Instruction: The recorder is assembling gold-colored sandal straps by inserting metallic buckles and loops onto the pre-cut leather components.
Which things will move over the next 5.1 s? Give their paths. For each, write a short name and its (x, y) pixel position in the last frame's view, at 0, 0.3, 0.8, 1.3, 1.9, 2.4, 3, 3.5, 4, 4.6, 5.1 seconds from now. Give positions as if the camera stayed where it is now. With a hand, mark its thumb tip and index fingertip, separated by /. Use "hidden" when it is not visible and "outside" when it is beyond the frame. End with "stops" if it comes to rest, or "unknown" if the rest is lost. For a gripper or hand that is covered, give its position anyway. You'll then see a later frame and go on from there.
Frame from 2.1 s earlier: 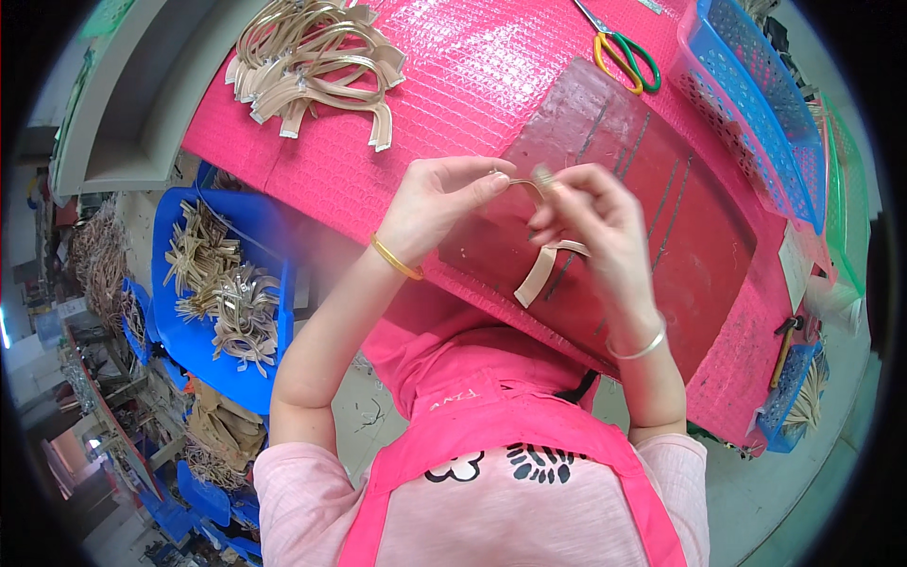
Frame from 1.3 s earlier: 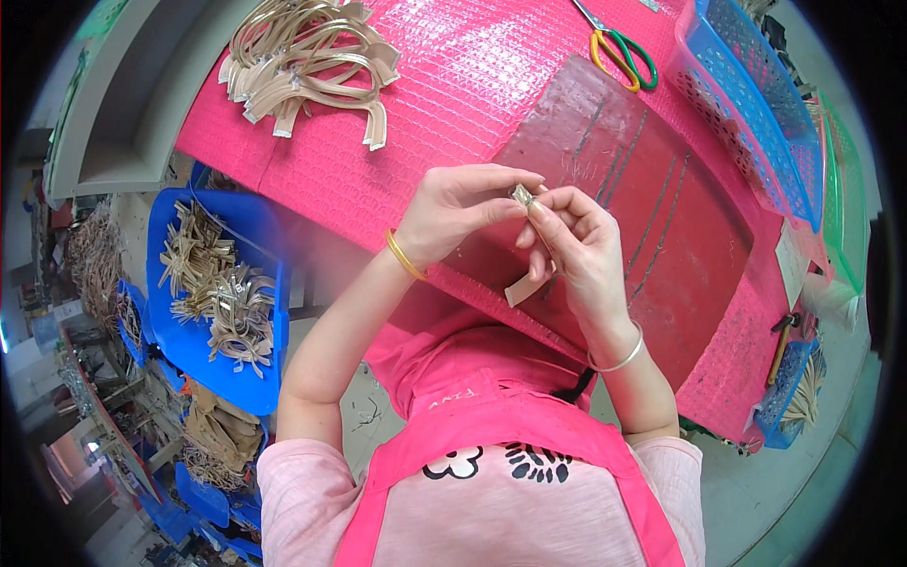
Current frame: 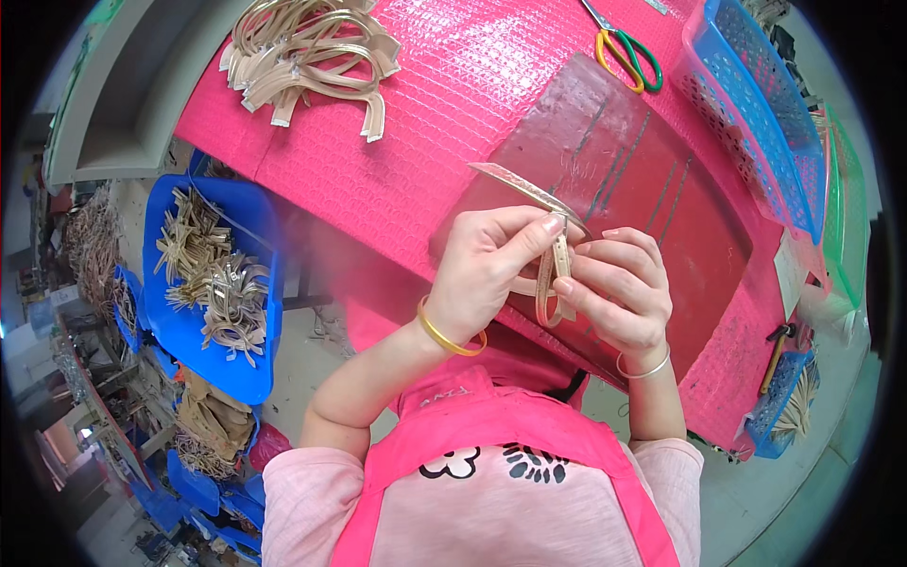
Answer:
gold sandal strap: (554, 248) (550, 247) (540, 229) (540, 228) (576, 256) (559, 246) (547, 260) (415, 225) (357, 96) hidden hidden
bunch of gold sandal straps: (308, 57) (308, 57) (308, 57) (308, 57) (308, 57) (308, 57) (308, 57) (308, 57) (308, 57) (216, 40) (229, 37)
left hand: (556, 223)/(576, 235) (545, 216)/(569, 225) (532, 237)/(544, 233) (515, 224)/(506, 160) (556, 237)/(555, 228) (539, 232)/(540, 211) (515, 269)/(532, 250) (408, 175)/(380, 129) (243, 192)/(255, 148) (224, 52)/(229, 40) outside/(270, 15)
right hand: (563, 290)/(565, 282) (560, 294)/(563, 289) (556, 194)/(558, 192) (564, 222)/(561, 203) (599, 249)/(611, 262) (570, 227)/(584, 228) (525, 198)/(518, 208) (447, 266)/(443, 215) (360, 46)/(353, 34) (340, 24)/(306, 7) (317, 22)/(295, 16)

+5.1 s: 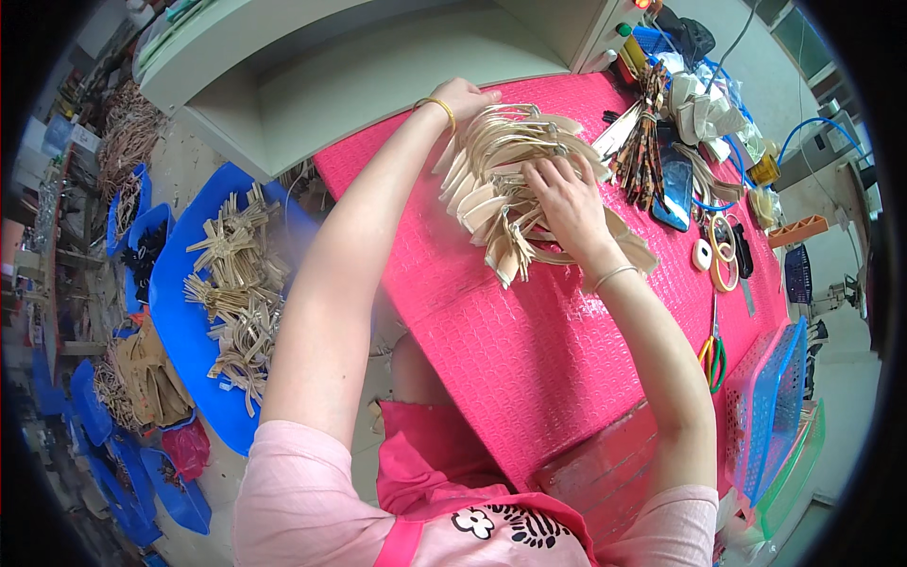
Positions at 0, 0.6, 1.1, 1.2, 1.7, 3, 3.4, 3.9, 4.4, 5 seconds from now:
bunch of gold sandal straps: (517, 181) (546, 200) (559, 214) (565, 214) (571, 234) (539, 262) (529, 261) (524, 271) (526, 272) (514, 265)
translucent plastic tie strip: (300, 253) (300, 253) (300, 253) (300, 253) (300, 253) (300, 253) (300, 253) (312, 279) (374, 268) (424, 229)
left hand: (505, 98)/(483, 104) (543, 166)/(529, 161) (551, 182)/(540, 177) (553, 181)/(546, 182) (578, 221)/(575, 223) (485, 210)/(482, 204) (443, 203)/(469, 206) (332, 334)/(339, 332) (459, 239)/(460, 235) (426, 245)/(418, 238)
right hand: (549, 191)/(535, 165) (598, 219)/(584, 169) (568, 283)/(572, 291) (592, 247)/(578, 244) (608, 222)/(589, 213) (525, 219)/(510, 216) (492, 229)/(485, 228) (503, 235)/(494, 238) (506, 238)/(495, 230) (514, 237)/(500, 239)

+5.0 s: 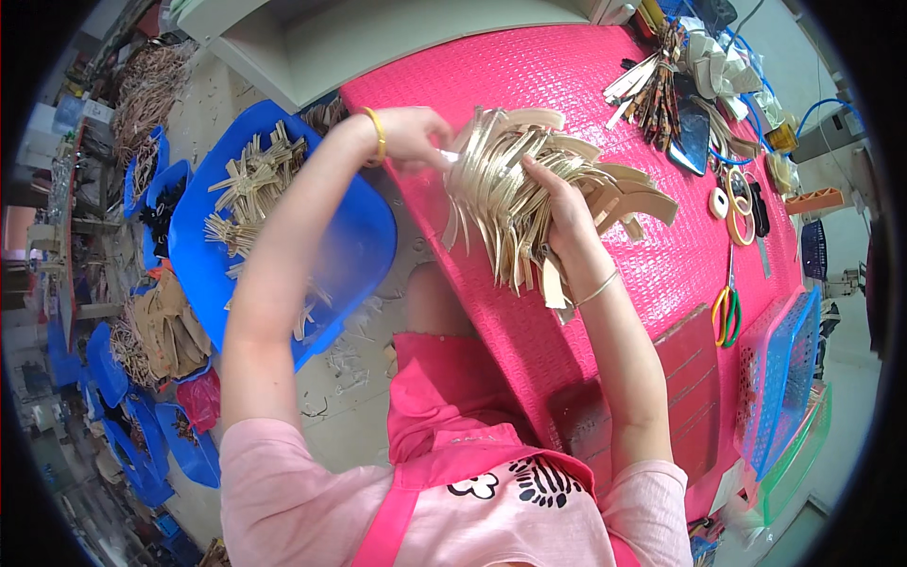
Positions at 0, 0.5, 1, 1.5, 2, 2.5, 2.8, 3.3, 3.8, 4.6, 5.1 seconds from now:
bunch of gold sandal straps: (531, 191) (556, 178) (558, 187) (556, 184) (664, 274) (640, 280) (653, 293) (691, 292) (659, 307) (616, 319) (616, 330)
translucent plastic tie strip: (444, 156) (438, 246) (473, 266) (455, 263) (485, 265) (506, 264) (513, 231) (556, 236) (520, 297) (530, 371) (561, 401)
left hand: (445, 163)/(437, 159) (569, 225)/(553, 235) (554, 215)/(539, 147) (548, 202)/(551, 155) (663, 282)/(668, 256) (669, 286)/(670, 275) (695, 306)/(695, 295) (718, 296)/(719, 283) (676, 271)/(676, 262) (636, 284)/(641, 309) (616, 298)/(622, 328)
right hand: (531, 159)/(518, 164) (549, 159)/(527, 159) (547, 159)/(525, 164) (559, 198)/(552, 195) (683, 304)/(689, 317) (650, 333)/(655, 330) (661, 374)/(656, 352) (698, 324)/(707, 337) (694, 288)/(710, 285) (645, 351)/(644, 330) (655, 318)/(634, 290)

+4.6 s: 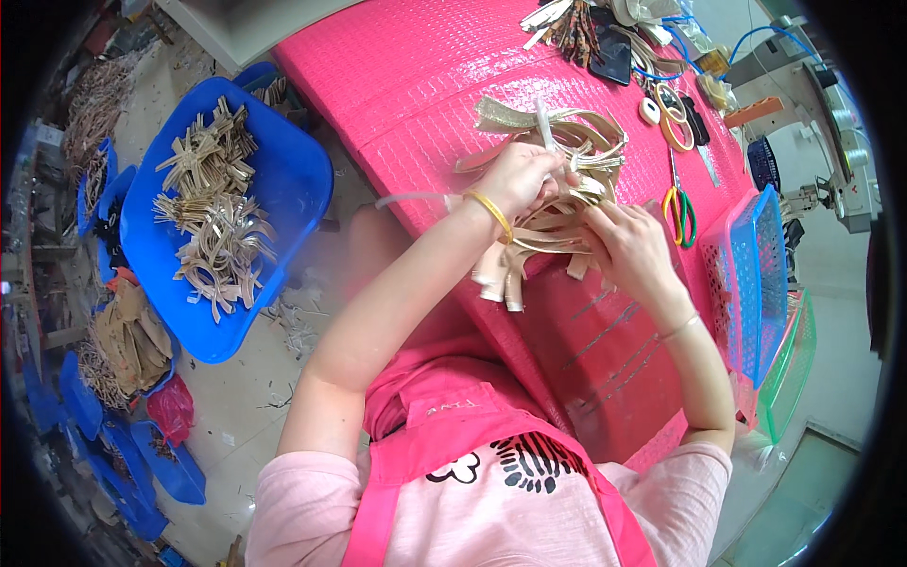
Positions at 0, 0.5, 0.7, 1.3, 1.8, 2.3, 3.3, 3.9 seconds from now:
translucent plastic tie strip: (453, 200) (462, 211) (438, 210) (533, 96) (520, 38) (505, 51) (507, 79) (489, 87)
left hand: (564, 157)/(576, 184) (546, 173)/(561, 205) (563, 198)/(559, 225) (528, 74)/(517, 53) (560, 142)/(552, 147) (564, 131)/(546, 153) (538, 136)/(546, 147) (558, 169)/(554, 164)
right hand: (593, 231)/(585, 207) (592, 188)/(565, 168) (569, 205)/(545, 188) (561, 143)/(563, 135) (581, 119)/(584, 111) (577, 144)/(575, 134) (576, 168)/(573, 160) (580, 175)/(579, 166)

